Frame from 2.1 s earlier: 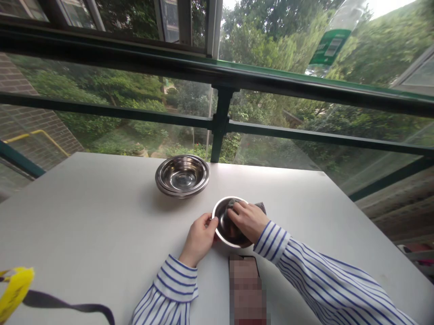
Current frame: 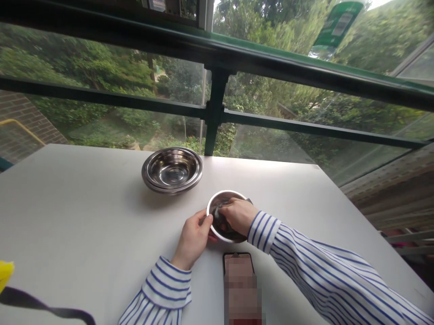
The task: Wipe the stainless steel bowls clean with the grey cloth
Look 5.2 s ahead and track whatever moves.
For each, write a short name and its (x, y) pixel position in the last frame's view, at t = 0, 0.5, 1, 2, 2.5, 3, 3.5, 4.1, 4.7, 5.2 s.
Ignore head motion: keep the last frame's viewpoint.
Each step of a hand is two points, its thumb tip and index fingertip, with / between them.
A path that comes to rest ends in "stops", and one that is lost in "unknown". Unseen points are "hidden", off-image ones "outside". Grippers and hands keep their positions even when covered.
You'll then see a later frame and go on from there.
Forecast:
grey cloth: (224, 217) (226, 225) (230, 228) (225, 221) (225, 220) (227, 226) (225, 221) (224, 217) (225, 229) (224, 224)
left hand: (215, 216)/(219, 212) (216, 217)/(220, 216) (214, 215)/(220, 215) (212, 214)/(214, 208) (213, 215)/(216, 209) (213, 214)/(216, 208) (212, 213)/(215, 207) (212, 213)/(215, 207) (208, 206)/(209, 203) (213, 214)/(214, 205)
right hand: (224, 219)/(223, 220) (222, 227)/(219, 229) (225, 230)/(221, 234) (222, 224)/(219, 230) (219, 217)/(217, 218) (222, 236)/(220, 238) (219, 225)/(217, 225) (220, 217)/(220, 214) (221, 233)/(217, 233) (218, 223)/(217, 224)

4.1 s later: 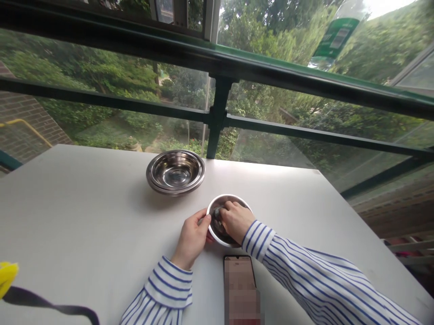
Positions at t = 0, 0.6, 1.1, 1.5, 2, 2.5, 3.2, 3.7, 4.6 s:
small stainless steel bowl: (230, 220) (228, 225) (228, 221) (229, 224) (226, 222) (225, 220) (233, 232) (230, 228) (233, 234)
grey cloth: (224, 220) (225, 232) (224, 227) (225, 229) (227, 229) (222, 220) (228, 234) (230, 226) (249, 223)
left hand: (213, 216)/(216, 210) (209, 209)/(210, 206) (214, 217)/(215, 208) (214, 216)/(218, 209) (212, 216)/(214, 208) (210, 220)/(209, 215) (217, 219)/(220, 218) (214, 219)/(212, 222) (211, 223)/(209, 212)
right hand: (220, 220)/(220, 217) (221, 236)/(217, 236) (219, 226)/(218, 227) (221, 231)/(219, 232) (222, 232)/(219, 235) (215, 221)/(215, 222) (224, 236)/(220, 238) (221, 226)/(220, 227) (240, 225)/(236, 226)

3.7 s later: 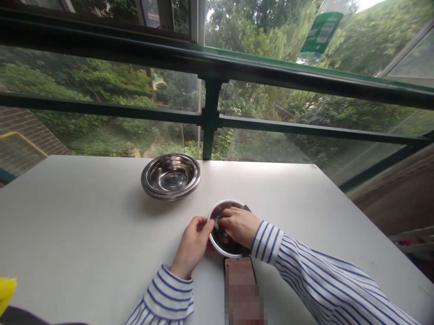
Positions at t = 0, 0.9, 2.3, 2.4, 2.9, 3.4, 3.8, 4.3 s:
grey cloth: (231, 227) (249, 222) (233, 236) (227, 232) (232, 239) (235, 220) (235, 232) (232, 234)
left hand: (214, 221)/(212, 224) (211, 225)/(209, 214) (215, 224)/(218, 219) (214, 223)/(218, 220) (214, 222)/(217, 218) stops
right hand: (222, 227)/(221, 228) (240, 225)/(237, 226) (227, 238)/(226, 241) (222, 229)/(221, 231) (229, 236)/(230, 237) (225, 217)/(224, 215) (229, 231)/(229, 232) (224, 231)/(221, 232)

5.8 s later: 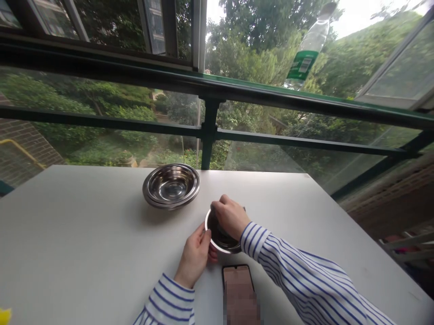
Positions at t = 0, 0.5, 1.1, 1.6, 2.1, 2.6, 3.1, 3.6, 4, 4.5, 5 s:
grey cloth: (222, 227) (218, 229) (238, 233) (219, 246) (266, 225) (250, 232) (236, 235) (235, 238) (235, 238) (238, 236) (233, 238)
left hand: (213, 230)/(215, 224) (214, 229)/(216, 223) (205, 225)/(197, 216) (203, 221)/(206, 220) (192, 221)/(190, 224) (211, 238)/(213, 244) (216, 243)/(222, 248) (216, 241)/(220, 249) (214, 240)/(218, 248) (213, 239)/(217, 246) (211, 237)/(214, 246)
right hand: (216, 210)/(214, 212) (214, 215)/(210, 217) (228, 209)/(224, 204) (225, 243)/(219, 218) (267, 226)/(264, 213) (249, 237)/(247, 223) (239, 245)/(235, 232) (235, 253)/(231, 243) (235, 253)/(229, 242) (239, 252)/(231, 242) (233, 253)/(227, 242)

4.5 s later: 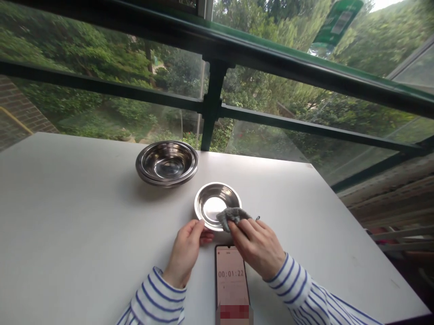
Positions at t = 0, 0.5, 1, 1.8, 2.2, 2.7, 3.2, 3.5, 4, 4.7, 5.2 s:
small stainless steel bowl: (218, 207) (217, 207) (214, 205) (218, 206) (219, 209) (224, 211) (222, 213) (223, 214) (221, 212) stops
grey cloth: (232, 218) (227, 220) (216, 218) (214, 220) (211, 217) (217, 223) (213, 220) (213, 218) (216, 211) (206, 212) (203, 210)
left hand: (208, 220)/(211, 226) (205, 218)/(208, 226) (206, 223)/(205, 219) (202, 219)/(204, 206) (204, 219)/(207, 205) (209, 221)/(213, 210) (204, 220)/(210, 214) (206, 220)/(208, 209) (208, 220)/(202, 209) stops
right hand: (232, 233)/(225, 223) (226, 233)/(220, 223) (210, 231)/(208, 225) (212, 233)/(207, 229) (208, 227)/(202, 223) (211, 221)/(200, 213) (211, 219)/(199, 209) (210, 217)/(199, 207) (215, 201)/(206, 192) (207, 214)/(196, 204) (201, 217)/(191, 206)

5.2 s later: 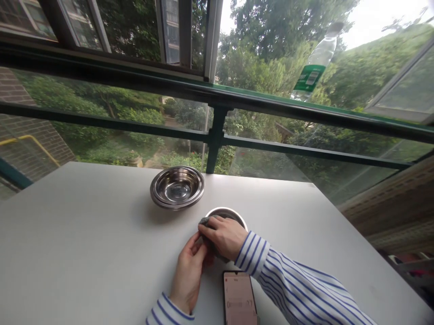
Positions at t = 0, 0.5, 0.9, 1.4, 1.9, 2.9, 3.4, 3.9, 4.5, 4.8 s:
grey cloth: (210, 233) (210, 231) (232, 234) (238, 256) (220, 286) (211, 264) (217, 264) (208, 255) (242, 268) (260, 247)
left hand: (211, 241)/(207, 230) (210, 240)/(204, 231) (209, 241)/(202, 231) (206, 239)/(199, 230) (208, 240)/(198, 228) unknown
right hand: (208, 240)/(198, 228) (210, 229)/(204, 219) (230, 215)/(228, 215) (244, 239)/(234, 233) (226, 264)/(217, 256) (205, 241)/(202, 240) (213, 244)/(202, 238) (203, 235)/(193, 230) (231, 251)/(218, 249) (260, 228)/(247, 224)

